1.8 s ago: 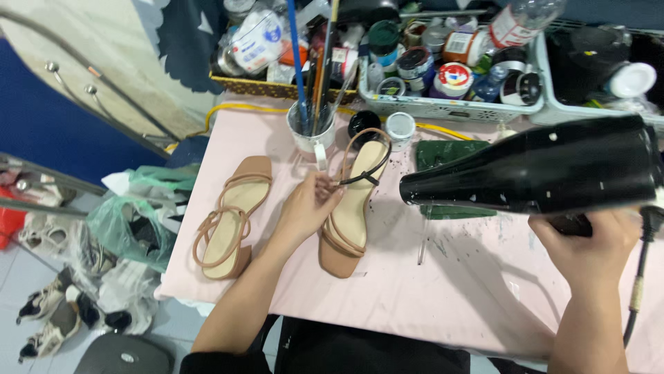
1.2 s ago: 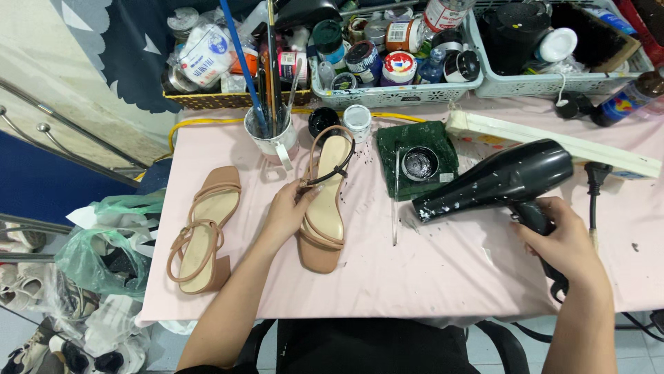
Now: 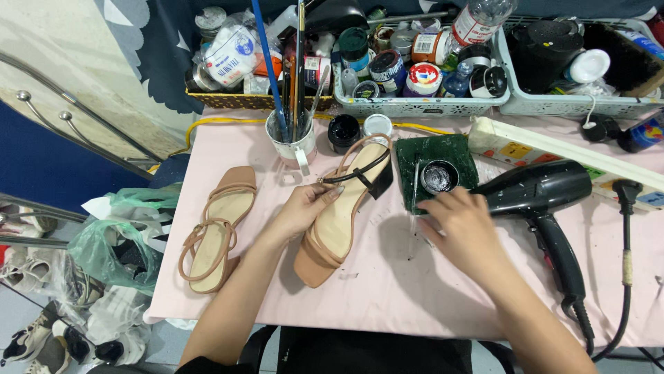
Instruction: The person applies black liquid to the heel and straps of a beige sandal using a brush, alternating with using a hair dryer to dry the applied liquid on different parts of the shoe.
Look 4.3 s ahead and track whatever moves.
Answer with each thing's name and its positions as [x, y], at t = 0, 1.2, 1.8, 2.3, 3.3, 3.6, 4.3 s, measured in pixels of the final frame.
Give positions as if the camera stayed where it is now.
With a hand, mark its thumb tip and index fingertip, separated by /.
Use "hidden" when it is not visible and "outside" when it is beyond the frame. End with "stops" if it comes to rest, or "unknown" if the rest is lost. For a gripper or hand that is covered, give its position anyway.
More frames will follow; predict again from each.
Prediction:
beige sandal with black heel: [340, 213] [342, 202] [348, 195] [350, 186] [343, 158] [359, 154] [369, 157]
thin silver paintbrush: [414, 208] [453, 177] [507, 160] [530, 157] [489, 173] [500, 176] [495, 180]
left hand: [337, 192]/[345, 193] [351, 219]/[332, 183] [344, 210]/[342, 175] [328, 189]/[335, 169] [334, 176]/[329, 162] [347, 167]/[346, 156] [352, 171]/[358, 152]
right hand: [419, 225]/[423, 208] [467, 183]/[461, 166] [508, 170]/[506, 171] [521, 159]/[519, 159] [482, 190]/[484, 185] [477, 191]/[481, 186] [483, 190]/[483, 189]

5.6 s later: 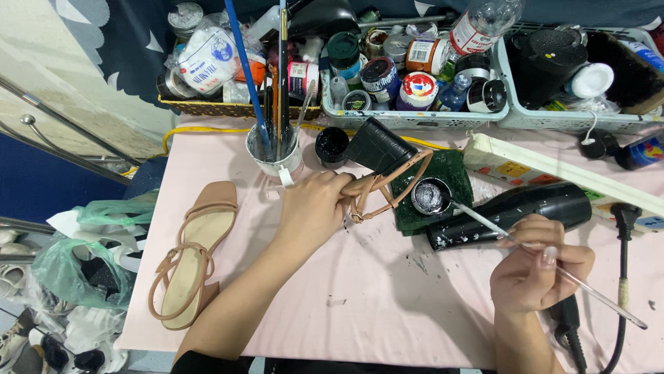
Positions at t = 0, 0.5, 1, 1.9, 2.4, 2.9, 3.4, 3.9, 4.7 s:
beige sandal with black heel: [360, 185] [361, 187] [363, 189] [364, 189] [370, 192] [373, 192] [365, 192] [373, 194] [375, 195]
thin silver paintbrush: [539, 256] [463, 257] [457, 258] [452, 255] [447, 254] [445, 251] [449, 253] [452, 256] [490, 238]
left hand: [345, 198]/[347, 185] [360, 200]/[359, 189] [359, 204]/[358, 193] [359, 205]/[358, 195] [355, 206]/[356, 195] [349, 208]/[355, 192] [363, 205]/[360, 199] [352, 209]/[356, 194] [352, 207]/[358, 190]
right hand: [546, 250]/[547, 251] [446, 233]/[454, 240] [437, 233]/[443, 238] [433, 233]/[438, 236] [428, 234]/[434, 237] [428, 234]/[433, 236] [433, 234]/[437, 238] [432, 236]/[438, 240] [461, 214]/[465, 223]

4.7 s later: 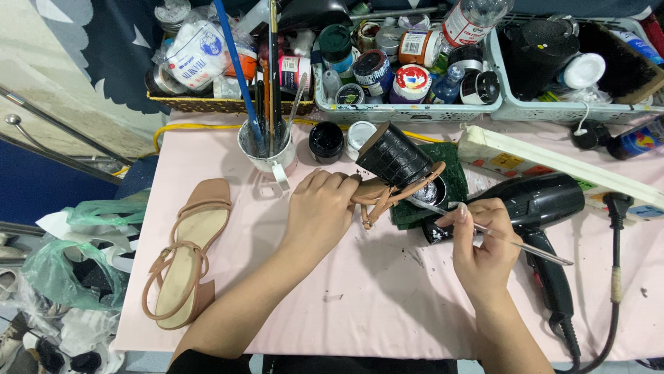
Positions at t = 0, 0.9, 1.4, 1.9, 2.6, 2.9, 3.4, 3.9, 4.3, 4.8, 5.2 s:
beige sandal with black heel: [370, 189] [371, 188] [364, 185] [358, 180] [349, 190] [349, 189] [349, 182] [355, 180] [365, 184] stops
thin silver paintbrush: [486, 230] [486, 235] [481, 238] [488, 234] [519, 224] [521, 222] [513, 216] [514, 234] [489, 247] [477, 239] [500, 228]
left hand: [347, 202]/[353, 185] [345, 203]/[351, 186] [343, 199]/[348, 182] [346, 196]/[346, 184] [358, 196]/[350, 180] [356, 197]/[352, 184] [357, 190]/[350, 177] [349, 196]/[346, 187] [349, 201]/[352, 182] stops
right hand: [456, 207]/[460, 215] [460, 207]/[462, 218] [460, 209]/[464, 222] [474, 210]/[478, 221] [513, 206]/[511, 222] [521, 204]/[514, 219] [505, 200]/[504, 213] [499, 214]/[504, 221] [464, 228]/[476, 227] [442, 222]/[452, 214] [461, 205]/[473, 206]

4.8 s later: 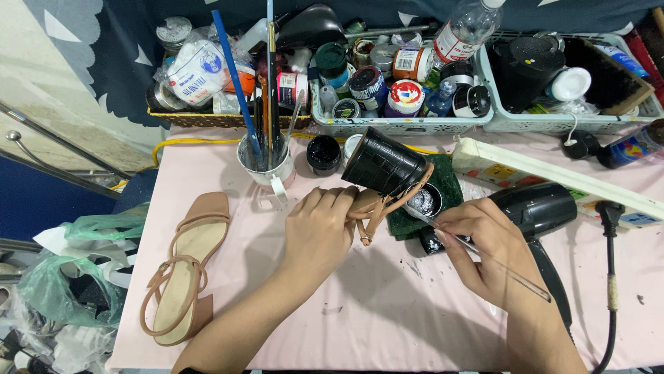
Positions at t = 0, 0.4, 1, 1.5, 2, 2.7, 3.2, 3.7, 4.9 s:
beige sandal with black heel: [366, 199] [365, 196] [361, 194] [360, 194] [367, 198] [368, 199] [365, 198] [355, 192] [352, 191]
thin silver paintbrush: [472, 249] [493, 237] [476, 205] [513, 232] [470, 250] [471, 251] [464, 252] [481, 258] [487, 260]
right hand: [438, 232]/[447, 225] [456, 216]/[467, 216] [451, 196]/[465, 202] [483, 208]/[490, 213] [439, 232]/[448, 227] [442, 235]/[451, 233] [436, 237]/[445, 236] [451, 236]/[462, 239] [456, 236]/[467, 239]

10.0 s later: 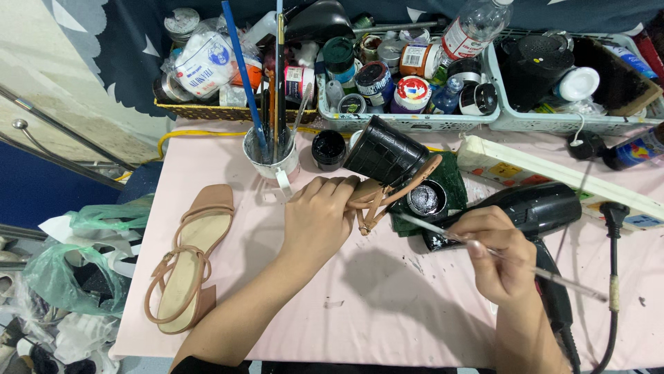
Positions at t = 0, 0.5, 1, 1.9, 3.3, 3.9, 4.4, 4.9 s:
black hair dryer: [524, 211] [524, 211] [524, 211] [524, 211] [524, 211] [563, 205] [553, 220] [556, 231]
beige sandal with black heel: [366, 189] [367, 188] [369, 190] [362, 188] [325, 218] [332, 226] [337, 232] [343, 239]
thin silver paintbrush: [496, 253] [492, 252] [492, 215] [498, 225] [400, 241] stops
left hand: [347, 205]/[354, 181] [347, 205]/[354, 181] [348, 205]/[355, 181] [347, 204]/[353, 185] [333, 221]/[327, 208] [341, 223]/[334, 211] [339, 236]/[331, 215] [348, 228]/[356, 226]
right hand: [466, 237]/[472, 240] [462, 236]/[469, 236] [478, 202]/[479, 212] [490, 208]/[492, 220] [498, 241]/[521, 227] [552, 272]/[572, 260] [547, 268]/[566, 259] [547, 265]/[569, 260]

